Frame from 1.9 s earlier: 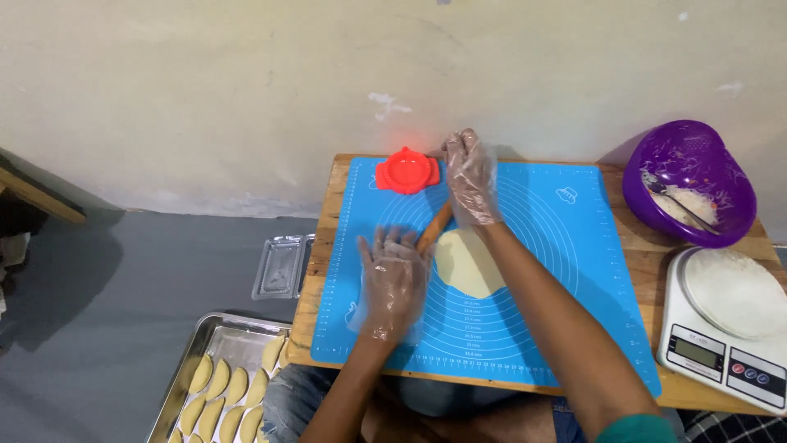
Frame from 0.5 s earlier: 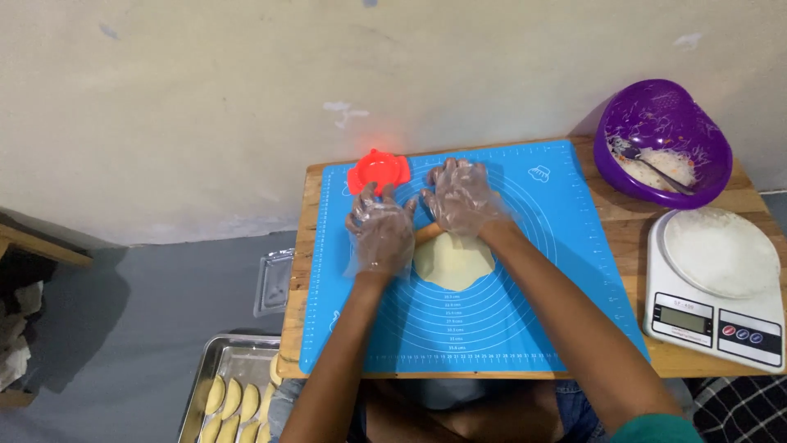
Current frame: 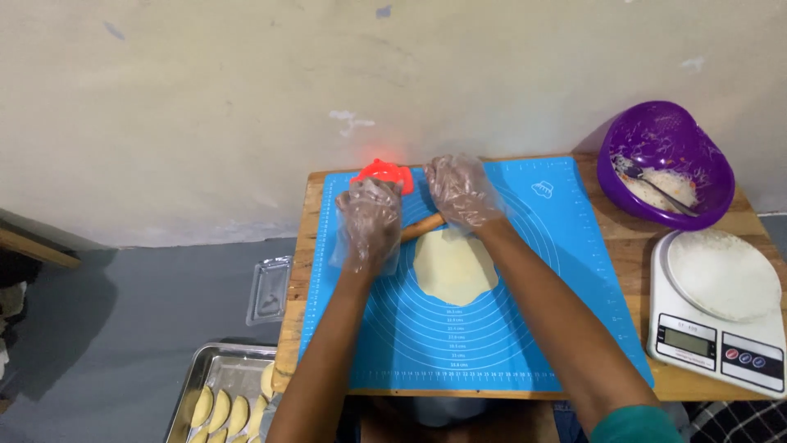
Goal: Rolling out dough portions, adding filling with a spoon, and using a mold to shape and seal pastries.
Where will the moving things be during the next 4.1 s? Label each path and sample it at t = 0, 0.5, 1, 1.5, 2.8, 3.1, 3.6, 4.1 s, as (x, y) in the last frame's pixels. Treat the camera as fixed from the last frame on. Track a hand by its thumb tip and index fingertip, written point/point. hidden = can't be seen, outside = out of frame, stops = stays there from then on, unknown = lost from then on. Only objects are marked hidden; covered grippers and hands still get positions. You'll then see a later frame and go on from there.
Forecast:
wooden rolling pin: (416, 229) (401, 223) (425, 215) stops
left hand: (404, 189)/(388, 196) (417, 246)/(407, 251) (419, 240)/(410, 245) (427, 243)/(427, 243) (388, 187)/(374, 188) (411, 186)/(378, 186) (411, 189)/(381, 186) (418, 201)/(384, 170)
right hand: (427, 177)/(437, 178) (472, 209)/(453, 205) (467, 224)/(448, 211) (469, 225)/(447, 214) (442, 248)/(452, 248) (439, 245)/(450, 249) (450, 250)/(448, 247) (438, 269)/(441, 242)

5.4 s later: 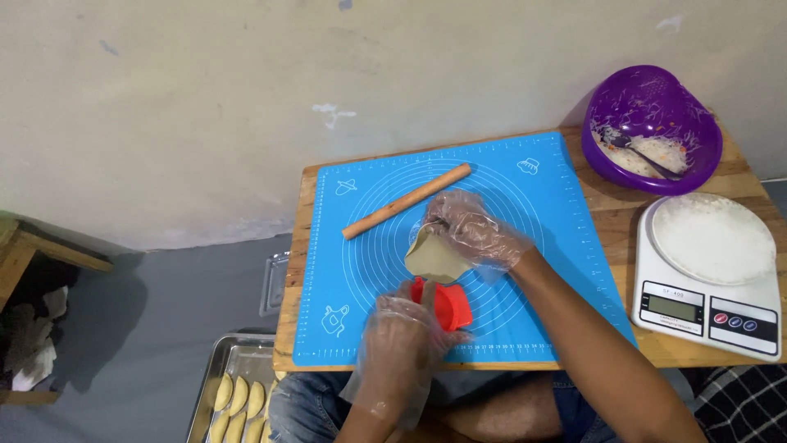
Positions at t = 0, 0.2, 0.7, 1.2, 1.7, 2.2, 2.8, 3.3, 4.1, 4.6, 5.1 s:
flat dough round: (435, 253) (437, 256) (446, 252) (460, 246) (441, 303) (436, 329) (436, 316) (437, 313) stops
red pastry mold: (441, 306) (430, 324) stops
left hand: (470, 332)/(423, 285) (426, 276)/(403, 256) (440, 239)/(435, 237) (456, 236)/(452, 228) (422, 288)/(422, 276) (409, 324)/(407, 316) (405, 306)/(404, 303) (411, 294)/(405, 294) (402, 296)/(400, 296) (403, 302)/(401, 303) (400, 291)/(398, 297)
right hand: (432, 228)/(431, 229) (434, 228)/(430, 229) (444, 217)/(438, 222) (477, 229)/(471, 219) (460, 280)/(448, 268) (451, 325)/(437, 299) (447, 302)/(438, 283) (438, 286)/(439, 282) (441, 271)/(444, 265) (444, 276)/(444, 271) (447, 270)/(444, 268)

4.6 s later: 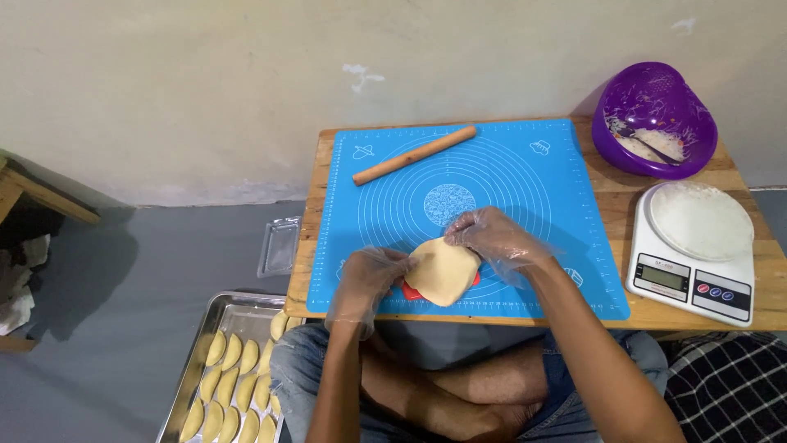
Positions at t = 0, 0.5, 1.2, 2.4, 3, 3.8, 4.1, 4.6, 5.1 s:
flat dough round: (441, 271) (441, 271) (432, 272) (441, 270) (480, 307) (492, 345) (497, 344) (506, 338) (506, 335)
red pastry mold: (440, 279) (440, 279) (440, 279) (441, 273) (484, 313) (492, 353) (498, 353) (507, 345) (504, 343)
left hand: (411, 260)/(407, 263) (408, 251)/(403, 259) (392, 251)/(390, 260) (396, 282)/(397, 284) (425, 290)/(466, 290) (437, 332)/(484, 332) (443, 341)/(490, 331) (451, 343)/(492, 329) (453, 353)/(487, 329)
right hand: (451, 239)/(450, 237) (454, 234)/(450, 234) (481, 272)/(479, 273) (484, 277)/(479, 261) (566, 318)/(559, 284) (486, 387)/(488, 330) (492, 382)/(494, 323) (517, 374)/(522, 322) (509, 388)/(513, 340)

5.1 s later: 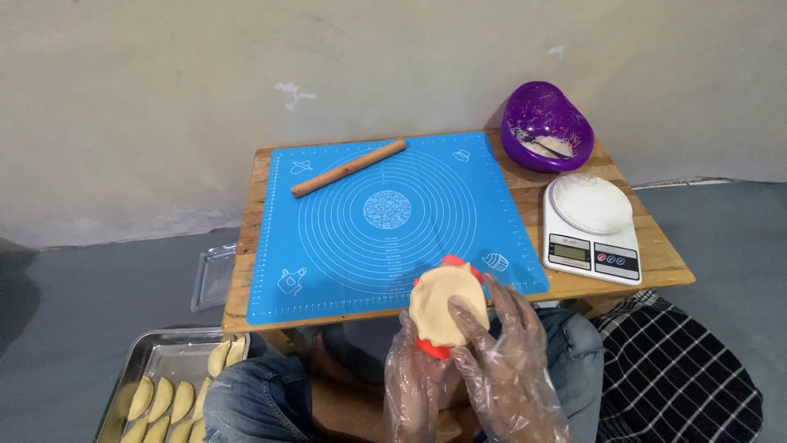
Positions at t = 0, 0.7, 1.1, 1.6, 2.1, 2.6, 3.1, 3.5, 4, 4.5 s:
flat dough round: (448, 304) (447, 304) (441, 299) (445, 313) (447, 324) (449, 328) (450, 329) (450, 328) (449, 328) (449, 319)
red pastry mold: (445, 308) (446, 307) (440, 301) (449, 317) (450, 328) (449, 330) (450, 332) (451, 328) stops
left hand: (404, 327)/(433, 306) (408, 335)/(434, 314) (426, 342)/(421, 318) (395, 316)/(417, 311) (395, 302)/(434, 307) (397, 303)/(436, 324) (402, 303)/(436, 331) (401, 303)/(437, 327) (402, 303)/(440, 323) (404, 304)/(439, 329)
right hand: (454, 346)/(453, 304) (461, 344)/(459, 308) (458, 341)/(457, 309) (466, 352)/(447, 335) (468, 355)/(439, 334) (454, 348)/(429, 335) (454, 348)/(435, 324) (455, 349)/(440, 317) (457, 352)/(446, 317) (454, 349)/(451, 308)

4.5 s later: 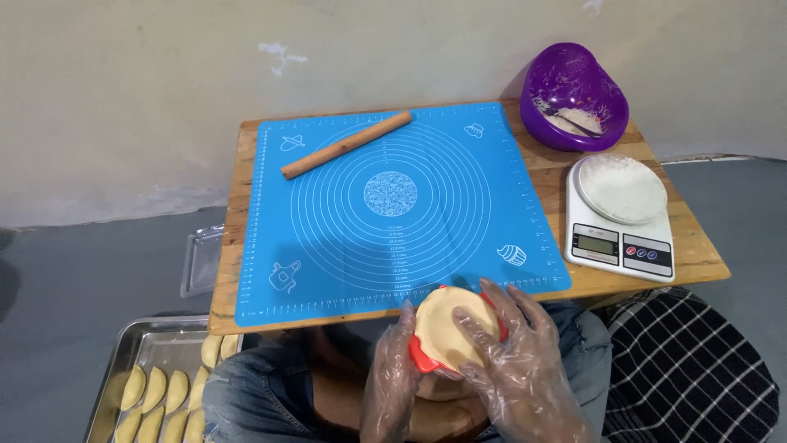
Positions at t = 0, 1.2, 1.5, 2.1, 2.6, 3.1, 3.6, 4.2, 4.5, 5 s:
flat dough round: (455, 329) (452, 314) (450, 313) (457, 335) (450, 336) (455, 347) (453, 348) (450, 345) (441, 334) (374, 195)
red pastry mold: (456, 331) (452, 319) (450, 317) (456, 337) (452, 340) (455, 351) (453, 352) (451, 350) (440, 336) (373, 204)
left hand: (406, 311)/(443, 337) (399, 319)/(431, 325) (399, 318)/(431, 328) (405, 300)/(437, 315) (407, 295)/(432, 318) (413, 300)/(436, 325) (415, 302)/(437, 326) (412, 299)/(433, 328) (402, 317)/(418, 305) (333, 173)/(358, 191)
right hand: (461, 363)/(459, 317) (471, 351)/(466, 318) (471, 354)/(466, 325) (494, 370)/(462, 363) (503, 341)/(464, 356) (487, 352)/(462, 367) (467, 364)/(442, 370) (467, 345)/(435, 328) (508, 285)/(485, 246) (411, 137)/(415, 116)

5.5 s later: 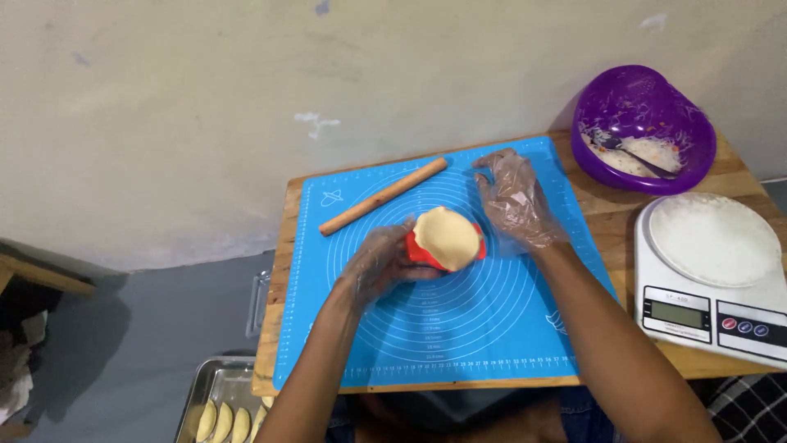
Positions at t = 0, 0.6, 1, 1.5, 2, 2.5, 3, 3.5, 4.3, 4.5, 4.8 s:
flat dough round: (446, 237) (443, 237) (502, 180) (521, 154) (513, 159) (515, 165) stops
red pastry mold: (444, 245) (442, 242) (502, 186) (520, 160) (512, 163) (516, 169) stops
metal spoon: (641, 160) (641, 160) (638, 162) (635, 163) (625, 138) (654, 113) (668, 102) (640, 118) (672, 104) (643, 120) (646, 122)
left hand: (408, 214)/(422, 232) (407, 221)/(413, 235) (465, 154)/(471, 174) (480, 140)/(490, 151) (473, 146)/(484, 155) stops
right hand: (478, 179)/(475, 166) (480, 168)/(485, 156) (610, 122)/(629, 122) (655, 182)/(683, 193) (650, 126)/(662, 121) (665, 109)/(655, 105) (690, 99)/(664, 94) (668, 114)/(646, 109) (702, 80)/(697, 98) (680, 87)/(672, 108) (691, 105)/(682, 125)

